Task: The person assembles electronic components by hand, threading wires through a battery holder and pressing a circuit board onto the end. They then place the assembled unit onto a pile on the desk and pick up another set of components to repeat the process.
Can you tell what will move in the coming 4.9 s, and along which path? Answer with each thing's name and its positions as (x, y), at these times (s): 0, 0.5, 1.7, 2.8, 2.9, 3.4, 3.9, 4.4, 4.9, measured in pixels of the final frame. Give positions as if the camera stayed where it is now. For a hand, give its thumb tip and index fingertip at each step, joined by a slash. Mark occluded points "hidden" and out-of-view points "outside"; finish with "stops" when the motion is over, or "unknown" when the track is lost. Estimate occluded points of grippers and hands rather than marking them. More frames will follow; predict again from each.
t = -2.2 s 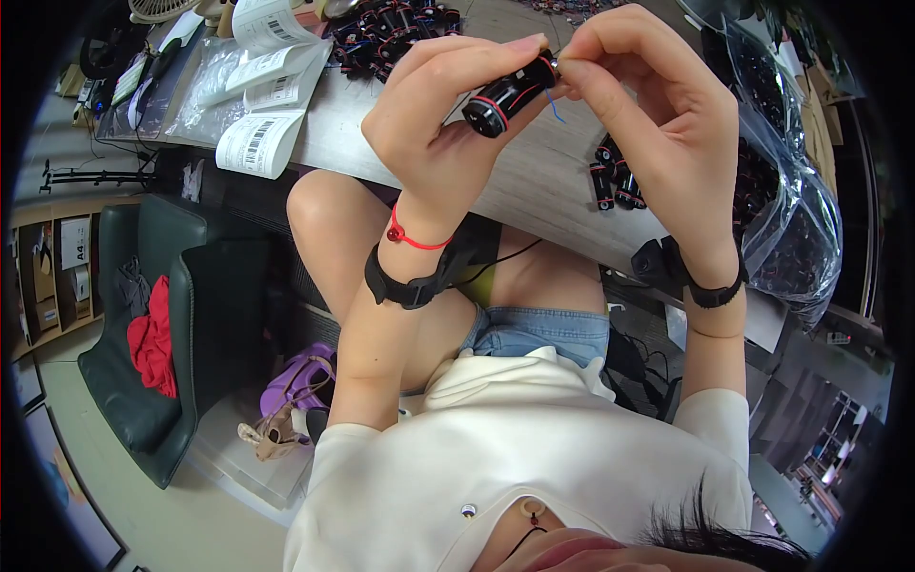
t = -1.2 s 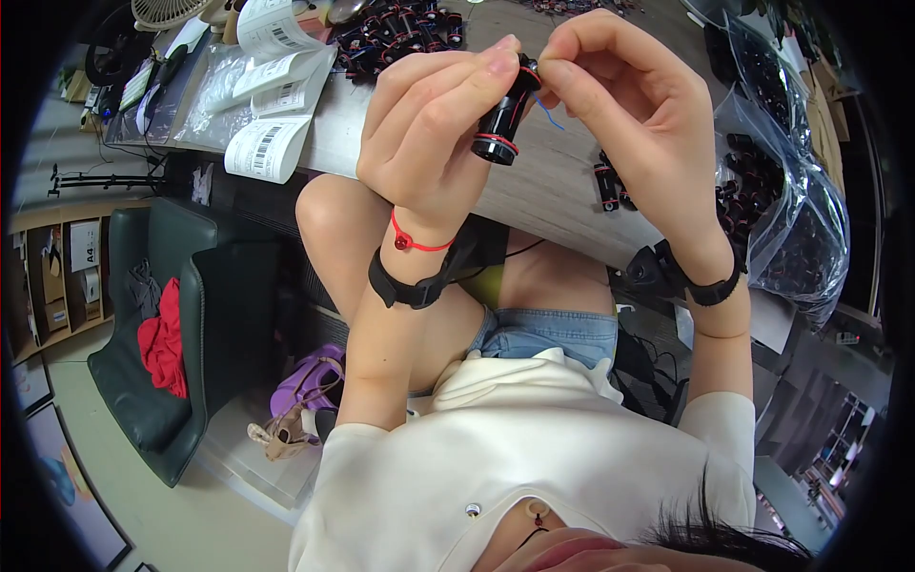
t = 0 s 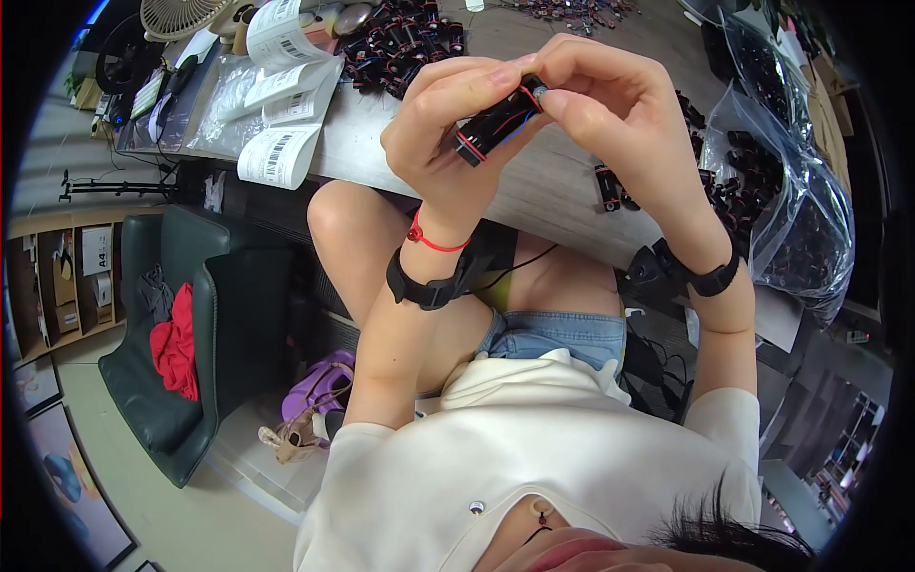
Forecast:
black battery holder with red rings and circuit board: (499, 119) (553, 58) (551, 50) (540, 42) (536, 61) (561, 59) (559, 60) (553, 57) (457, 84)
left hand: (558, 107)/(509, 72) (532, 68)/(544, 16) (553, 84)/(522, 14) (538, 83)/(507, 16) (540, 73)/(516, 21) (534, 76)/(526, 51) (540, 73)/(535, 58) (542, 72)/(533, 41) (418, 29)/outside
right hand: (539, 107)/(523, 100) (579, 62)/(580, 46) (566, 31)/(553, 19) (554, 31)/(539, 21) (549, 35)/(530, 19) (545, 56)/(540, 41) (541, 56)/(545, 43) (553, 34)/(553, 26) (669, 72)/(670, 65)

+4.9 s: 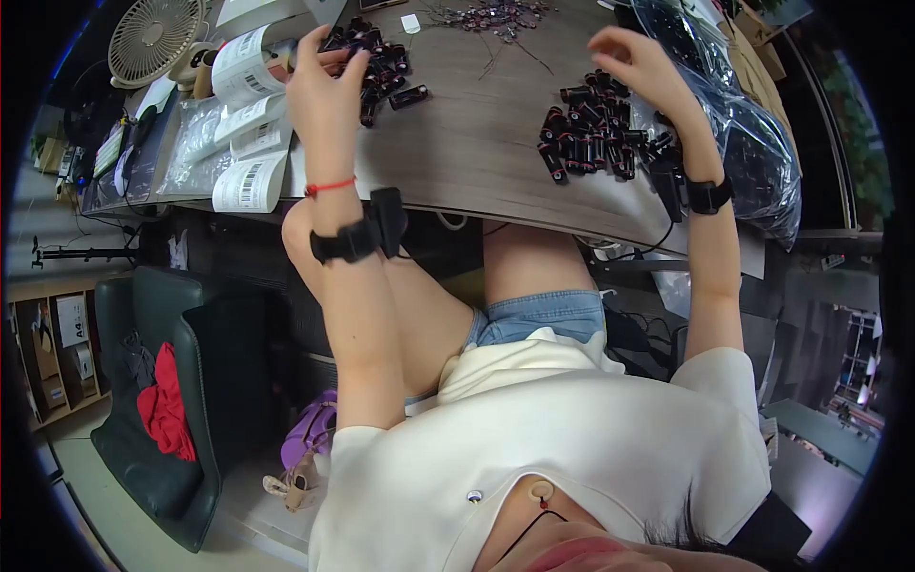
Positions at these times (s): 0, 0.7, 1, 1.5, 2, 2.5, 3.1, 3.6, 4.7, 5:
black battery holder with red rings: hidden (572, 69) (457, 42) (436, 45) (440, 49) (450, 49) (477, 61) stops
small circuit board with thin wires: hidden hidden hidden (513, 33) outside (501, 27) (489, 35) (487, 40) (482, 43) (473, 46)
left hand: (370, 51)/(342, 25) (500, 60)/(484, 38) (458, 42)/(454, 31) (421, 41)/(434, 24) (443, 44)/(443, 33) (443, 38)/(443, 36) (495, 64)/(477, 59) (493, 60)/(485, 47) (482, 61)/(468, 27) (482, 71)/(469, 37)
right hand: (586, 52)/(586, 46) (581, 77)/(578, 68) (509, 36)/(499, 30) (510, 29)/(506, 20) outside (510, 23)/(488, 12) (496, 38)/(481, 28) (501, 41)/(491, 27) (493, 43)/(489, 34) (484, 48)/(485, 34)

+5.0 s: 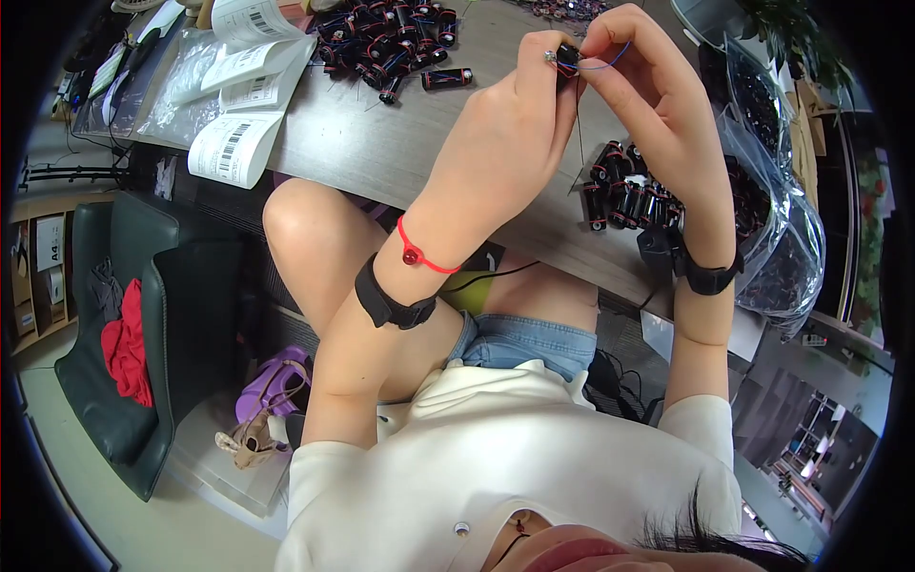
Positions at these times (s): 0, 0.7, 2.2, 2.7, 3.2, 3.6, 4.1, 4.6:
small circuit board with thin wires: (579, 63) (575, 60) (591, 48) (599, 61) (611, 73) (599, 71) (582, 67) (583, 70)
left hand: (564, 88)/(564, 39) (573, 89)/(557, 43) (574, 67)/(571, 49) (577, 72)/(572, 52) (573, 72)/(570, 49) (587, 92)/(587, 56) (584, 100)/(596, 61) (578, 99)/(585, 63)
right hand: (595, 72)/(603, 53) (570, 59)/(580, 45) (591, 52)/(596, 46) (609, 67)/(607, 46) (674, 130)/(672, 112) (616, 84)/(620, 71) (642, 105)/(653, 94) (587, 72)/(592, 63)

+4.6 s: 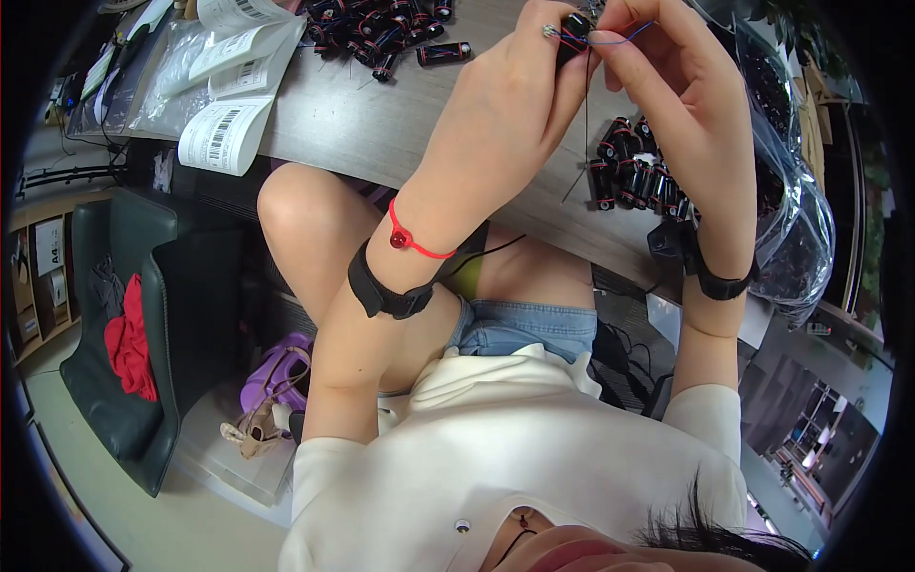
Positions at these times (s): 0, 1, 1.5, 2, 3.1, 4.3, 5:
black battery holder with red rings: (570, 37) (555, 44) (555, 54) (553, 43) (540, 46) (545, 20) (542, 11)
small circuit board with thin wires: (590, 36) (582, 35) (576, 44) (572, 31) (556, 37) (582, 9) (589, 5)
left hand: (585, 68)/(592, 28) (561, 49)/(571, 63) (574, 68)/(575, 77) (564, 66)/(569, 57) (576, 68)/(543, 48) (585, 44)/outside (560, 27)/outside
right hand: (595, 38)/(600, 29) (655, 69)/(661, 55) (602, 61)/(601, 51) (601, 47)/(606, 35) (598, 78)/(597, 54) (603, 24)/outside (593, 20)/(600, 5)

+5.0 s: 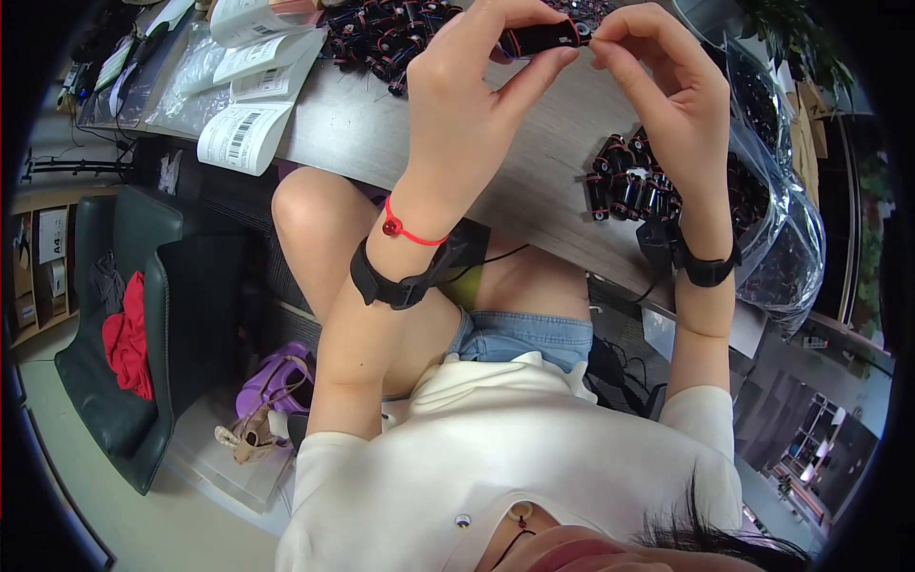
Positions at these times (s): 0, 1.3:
left hand: (560, 52)/(546, 14) (573, 51)/(577, 33)

